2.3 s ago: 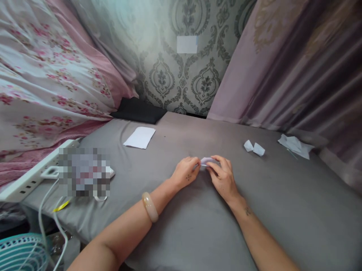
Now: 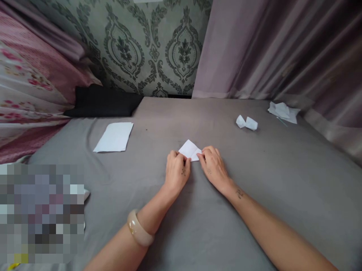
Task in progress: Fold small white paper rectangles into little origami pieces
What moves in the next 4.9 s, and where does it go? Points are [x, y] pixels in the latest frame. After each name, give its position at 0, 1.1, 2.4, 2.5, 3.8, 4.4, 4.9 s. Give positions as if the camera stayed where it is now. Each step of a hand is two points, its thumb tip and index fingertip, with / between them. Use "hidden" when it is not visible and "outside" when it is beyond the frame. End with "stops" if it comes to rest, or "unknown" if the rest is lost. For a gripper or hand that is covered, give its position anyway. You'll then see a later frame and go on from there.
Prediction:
small folded white paper: [189, 151] [192, 150] [194, 153] [193, 152] [194, 159] stops
left hand: [188, 159]/[187, 162] [189, 159]/[196, 156] [187, 150]/[183, 146] [186, 150]/[181, 140] [192, 171]/[195, 171] [191, 165]/[191, 167] [191, 162]/[189, 166]
right hand: [199, 154]/[200, 156] [200, 154]/[203, 157] [196, 169]/[194, 160] [196, 169]/[194, 160] [206, 170]/[194, 167] [208, 171]/[196, 170] [211, 171]/[196, 167]

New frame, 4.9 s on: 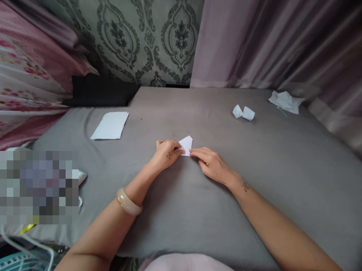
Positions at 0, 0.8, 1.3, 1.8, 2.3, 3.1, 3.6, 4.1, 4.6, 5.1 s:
left hand: [183, 150]/[181, 154] [181, 148]/[178, 152] [181, 148]/[179, 151] [181, 147]/[177, 150] [179, 144]/[177, 147] [199, 175]/[187, 153] [178, 159]/[174, 151] [172, 147]/[172, 147] [175, 141]/[178, 141] [180, 148]/[179, 140]
right hand: [201, 159]/[187, 155] [199, 160]/[185, 158] [198, 161]/[186, 158] [195, 159]/[185, 159] [195, 159]/[184, 157] [195, 159]/[182, 151] [195, 159]/[181, 150] [191, 159]/[181, 150] [185, 152]/[183, 154] [186, 151]/[189, 137]

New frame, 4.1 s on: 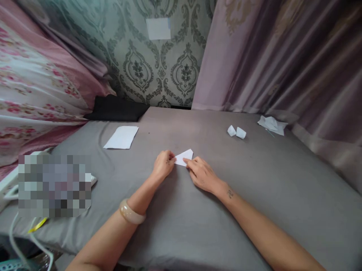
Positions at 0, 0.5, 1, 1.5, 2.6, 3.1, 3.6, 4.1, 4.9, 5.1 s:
left hand: [174, 159]/[174, 159] [177, 153]/[180, 153] [181, 160]/[181, 153] [181, 160]/[181, 150] [183, 156]/[183, 158] [181, 157]/[182, 159] [179, 161]/[181, 163] [181, 167]/[184, 163] [179, 156]/[176, 160] [178, 155]/[177, 152]
right hand: [191, 169]/[183, 161] [186, 163]/[184, 165] [187, 163]/[189, 151] [187, 163]/[189, 152] [192, 156]/[190, 158] [195, 158]/[191, 159] [195, 160]/[192, 162] [186, 166]/[183, 156] [196, 158]/[197, 161] [195, 157]/[194, 151]

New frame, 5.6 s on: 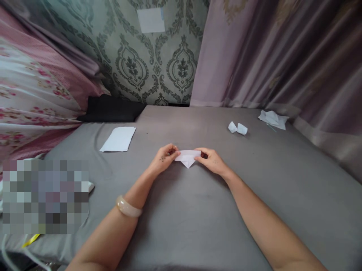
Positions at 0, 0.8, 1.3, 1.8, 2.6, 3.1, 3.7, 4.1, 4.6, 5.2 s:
left hand: [181, 153]/[179, 154] [184, 161]/[181, 164] [182, 161]/[181, 164] [179, 159]/[178, 163] [179, 159]/[176, 162] [178, 159]/[180, 155] [184, 168]/[185, 167] [177, 169]/[182, 164] [169, 165]/[175, 166] [181, 164]/[182, 155]
right hand: [195, 157]/[192, 152] [198, 158]/[196, 162] [198, 161]/[195, 164] [198, 158]/[198, 162] [197, 158]/[201, 163] [199, 158]/[202, 162] [192, 170]/[184, 163] [189, 168]/[190, 160] [195, 158]/[197, 162] [194, 161]/[195, 160]

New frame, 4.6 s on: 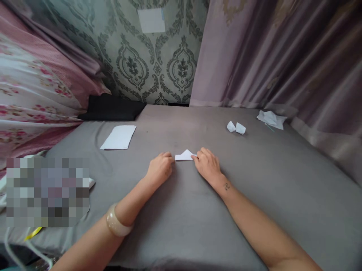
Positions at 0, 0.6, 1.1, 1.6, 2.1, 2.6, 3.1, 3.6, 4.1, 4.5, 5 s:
small folded white paper: [186, 156] [187, 158] [187, 149] [184, 152] [183, 149] [183, 148] [184, 150] [186, 154] [186, 157] [187, 159] [180, 162]
left hand: [168, 163]/[174, 164] [180, 162]/[181, 153] [180, 148]/[179, 144] [181, 149]/[182, 148] [182, 149]/[184, 146] [183, 149]/[185, 145] [184, 151]/[187, 146] [185, 152]/[188, 147] [185, 152]/[188, 148] [185, 152]/[189, 150] [180, 148]/[183, 149]
right hand: [194, 156]/[196, 160] [193, 159]/[194, 158] [186, 156]/[185, 155] [191, 153]/[191, 150] [189, 160]/[180, 149] [187, 159]/[182, 144] [188, 153]/[182, 145] [186, 150]/[184, 149] [187, 149]/[183, 150] [189, 150]/[185, 154] [180, 157]/[183, 155]

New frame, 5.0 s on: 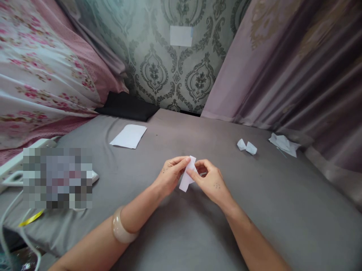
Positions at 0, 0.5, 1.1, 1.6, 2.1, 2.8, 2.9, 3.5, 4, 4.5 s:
small folded white paper: [188, 174] [191, 176] [192, 178] [190, 180] [190, 180] [189, 181] [190, 180] [189, 184] [195, 184] [201, 171]
left hand: [191, 159]/[193, 161] [193, 162]/[193, 163] [191, 162]/[190, 164] [189, 162]/[189, 165] [189, 163]/[191, 165] [191, 162]/[192, 165] [192, 162]/[193, 165] [194, 164]/[191, 169] [193, 167]/[194, 169] [195, 171]/[197, 171]
right hand: [189, 169]/[192, 167] [189, 168]/[191, 171] [192, 165]/[192, 162] [194, 167]/[188, 162] [194, 173]/[187, 162] [196, 163]/[190, 166] [194, 162]/[188, 167] [191, 167]/[189, 171] [193, 169]/[194, 173] [200, 165]/[200, 172]

